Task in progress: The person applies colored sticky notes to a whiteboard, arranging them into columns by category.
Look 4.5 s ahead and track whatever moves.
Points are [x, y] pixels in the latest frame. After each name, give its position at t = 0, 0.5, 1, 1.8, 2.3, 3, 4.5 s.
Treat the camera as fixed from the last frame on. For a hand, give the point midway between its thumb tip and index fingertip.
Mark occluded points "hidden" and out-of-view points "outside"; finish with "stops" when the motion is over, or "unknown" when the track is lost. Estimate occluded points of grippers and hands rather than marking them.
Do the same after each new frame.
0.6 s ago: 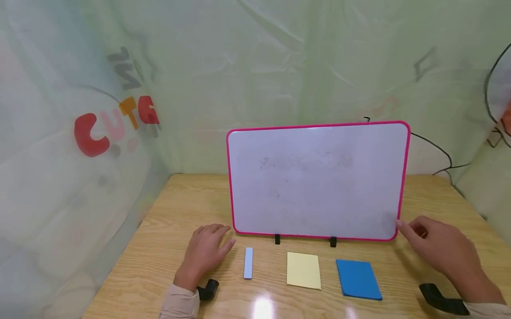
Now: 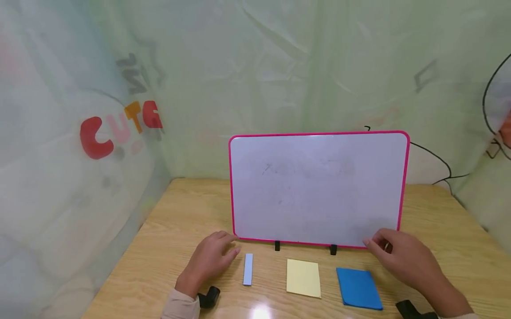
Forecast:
light blue sticky note strip: [248, 269] [248, 269] [248, 269] [248, 269] [248, 264] [246, 256] [247, 250]
left hand: [251, 244] [259, 255] [260, 259] [264, 267] [262, 262] [260, 255] [258, 250]
right hand: [379, 247] [336, 257] [299, 260] [276, 266] [270, 272] [265, 269] [265, 270]

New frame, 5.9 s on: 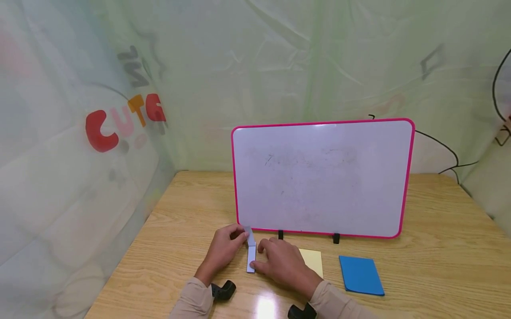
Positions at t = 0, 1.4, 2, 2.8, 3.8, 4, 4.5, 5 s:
light blue sticky note strip: [250, 236] [249, 232] [247, 224] [247, 202] [249, 180] stops
left hand: [261, 232] [259, 228] [256, 222] [259, 207] [260, 183] stops
right hand: [268, 258] [268, 259] [268, 259] [267, 259] [266, 260] [266, 260] [267, 252] [273, 206]

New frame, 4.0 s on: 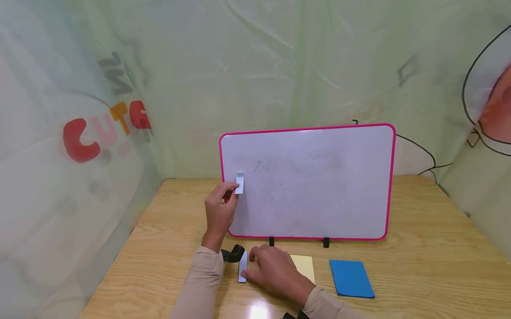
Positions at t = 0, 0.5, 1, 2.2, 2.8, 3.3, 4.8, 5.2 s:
left hand: [251, 187] [251, 186] [251, 185] [252, 185] [251, 184] [244, 179] stops
right hand: [259, 268] [259, 259] [264, 212] [257, 182] stops

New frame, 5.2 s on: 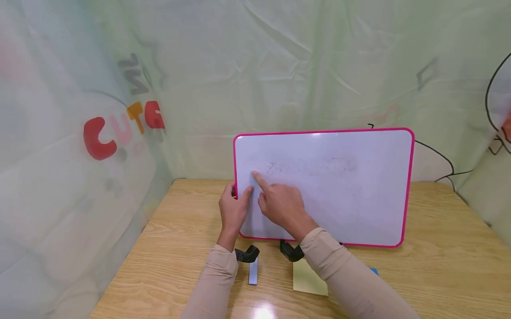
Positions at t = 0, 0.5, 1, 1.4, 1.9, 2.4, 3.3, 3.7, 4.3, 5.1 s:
left hand: [258, 183] [258, 185] [252, 189] [246, 202] [262, 230] [269, 259] stops
right hand: [269, 183] [273, 187] [275, 193] [279, 202] [283, 223] [283, 238] [276, 255] [273, 259] stops

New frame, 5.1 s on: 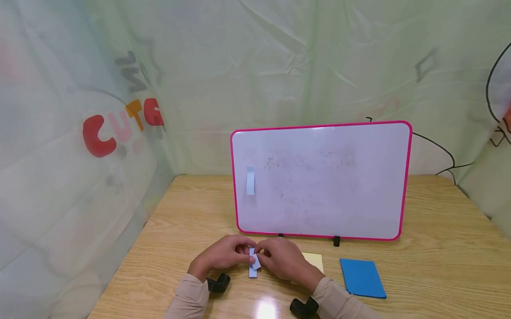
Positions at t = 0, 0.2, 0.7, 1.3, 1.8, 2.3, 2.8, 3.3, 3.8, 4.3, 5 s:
light blue sticky note strip: [255, 260] [253, 257] [254, 251] [252, 246] [251, 244] [250, 241] [245, 231] [243, 225] [245, 224] [247, 217] [258, 195]
left hand: [268, 253] [266, 257] [265, 252] [264, 246] [263, 241] [261, 233] [255, 226] [253, 222] [257, 222] [258, 216] [270, 197]

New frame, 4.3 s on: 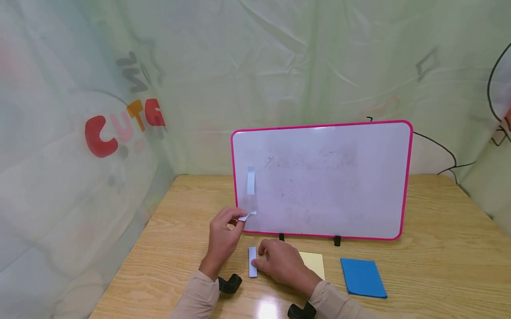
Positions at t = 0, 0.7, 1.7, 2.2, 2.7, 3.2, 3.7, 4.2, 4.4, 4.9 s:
light blue sticky note strip: [248, 216] [258, 195] [264, 179] stops
left hand: [259, 216] [271, 196] [275, 180] [276, 179] [276, 180] [278, 184] stops
right hand: [268, 259] [270, 258] [285, 216] [283, 183] [281, 179] [280, 180] [281, 181] [280, 182] [281, 181] [285, 180]

